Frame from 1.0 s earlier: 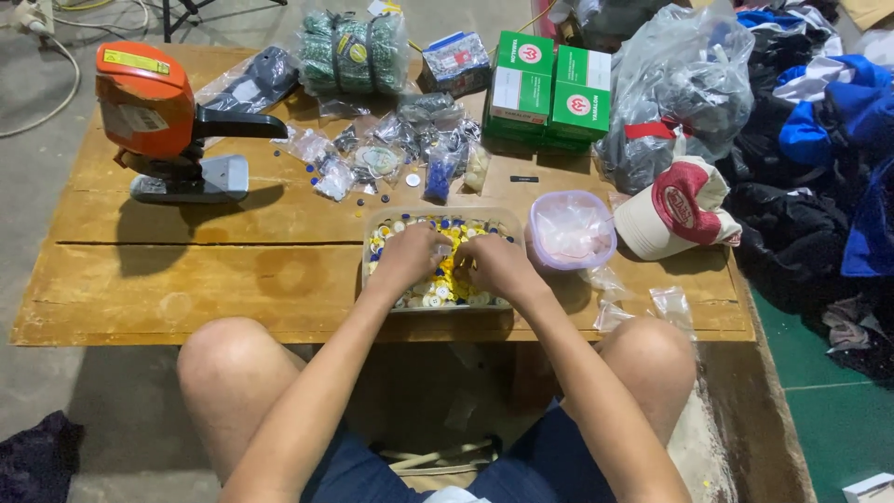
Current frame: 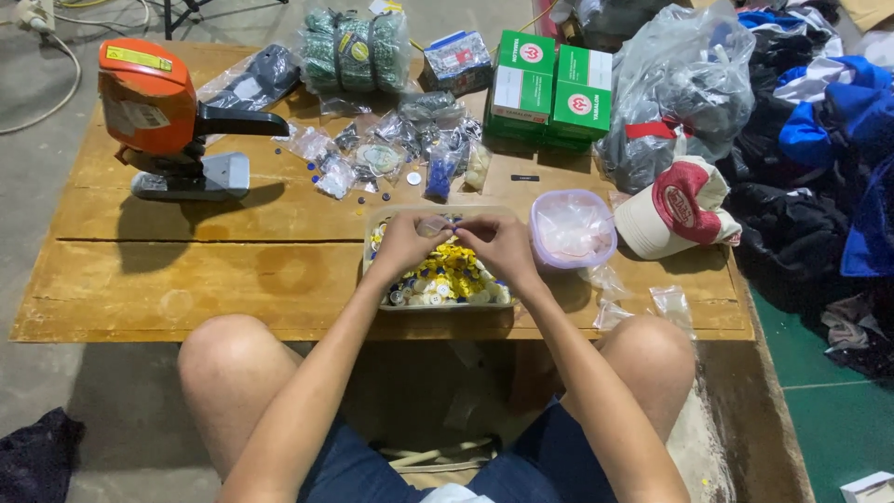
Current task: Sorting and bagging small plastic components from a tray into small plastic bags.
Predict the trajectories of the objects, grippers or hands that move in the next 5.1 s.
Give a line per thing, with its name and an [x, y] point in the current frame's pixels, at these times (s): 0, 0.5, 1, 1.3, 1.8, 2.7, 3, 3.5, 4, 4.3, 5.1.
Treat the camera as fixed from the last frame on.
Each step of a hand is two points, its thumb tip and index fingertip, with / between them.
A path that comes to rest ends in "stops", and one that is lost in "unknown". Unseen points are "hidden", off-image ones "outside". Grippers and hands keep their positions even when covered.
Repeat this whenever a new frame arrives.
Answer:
left hand: [452, 232]/[452, 222] [447, 222]/[449, 218] [456, 220]/[453, 215] [461, 236]/[458, 231] [458, 245]/[457, 232] [436, 249]/[438, 232] [427, 248]/[434, 237] [426, 248]/[435, 237] [450, 229]/[451, 227] [452, 222]/[453, 221] [459, 220]/[455, 222]
right hand: [450, 233]/[451, 222] [456, 229]/[455, 215] [450, 224]/[452, 209] [458, 217]/[456, 203] [453, 224]/[439, 229] [464, 258]/[461, 250] [461, 256]/[460, 251] [462, 258]/[460, 253] [458, 230]/[459, 226] [457, 229]/[454, 214] [460, 227]/[457, 211]

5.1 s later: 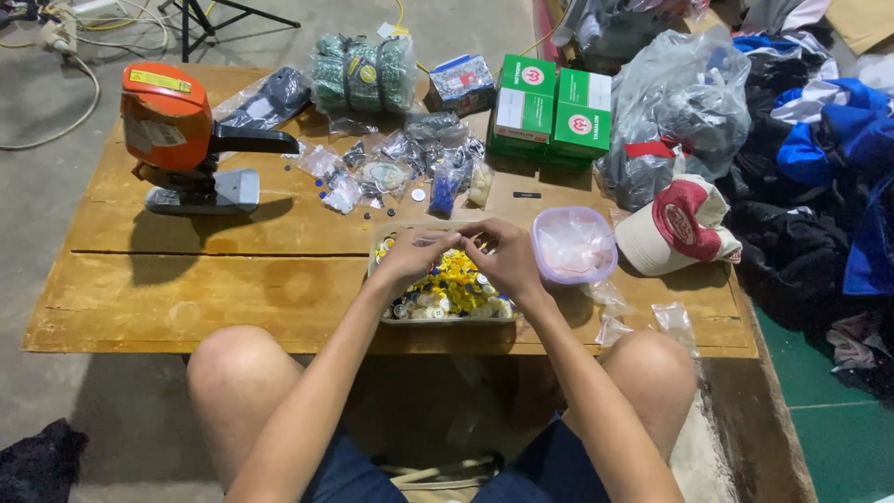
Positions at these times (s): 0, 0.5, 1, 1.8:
small clear plastic bag: [426, 242] [442, 251] [440, 247] [423, 261]
left hand: [462, 236]/[458, 238] [460, 262]/[461, 252] [456, 264]/[462, 235] [421, 276]/[416, 275]
right hand: [463, 242]/[460, 228] [450, 248]/[441, 237] [446, 251]/[443, 247] [484, 281]/[483, 276]

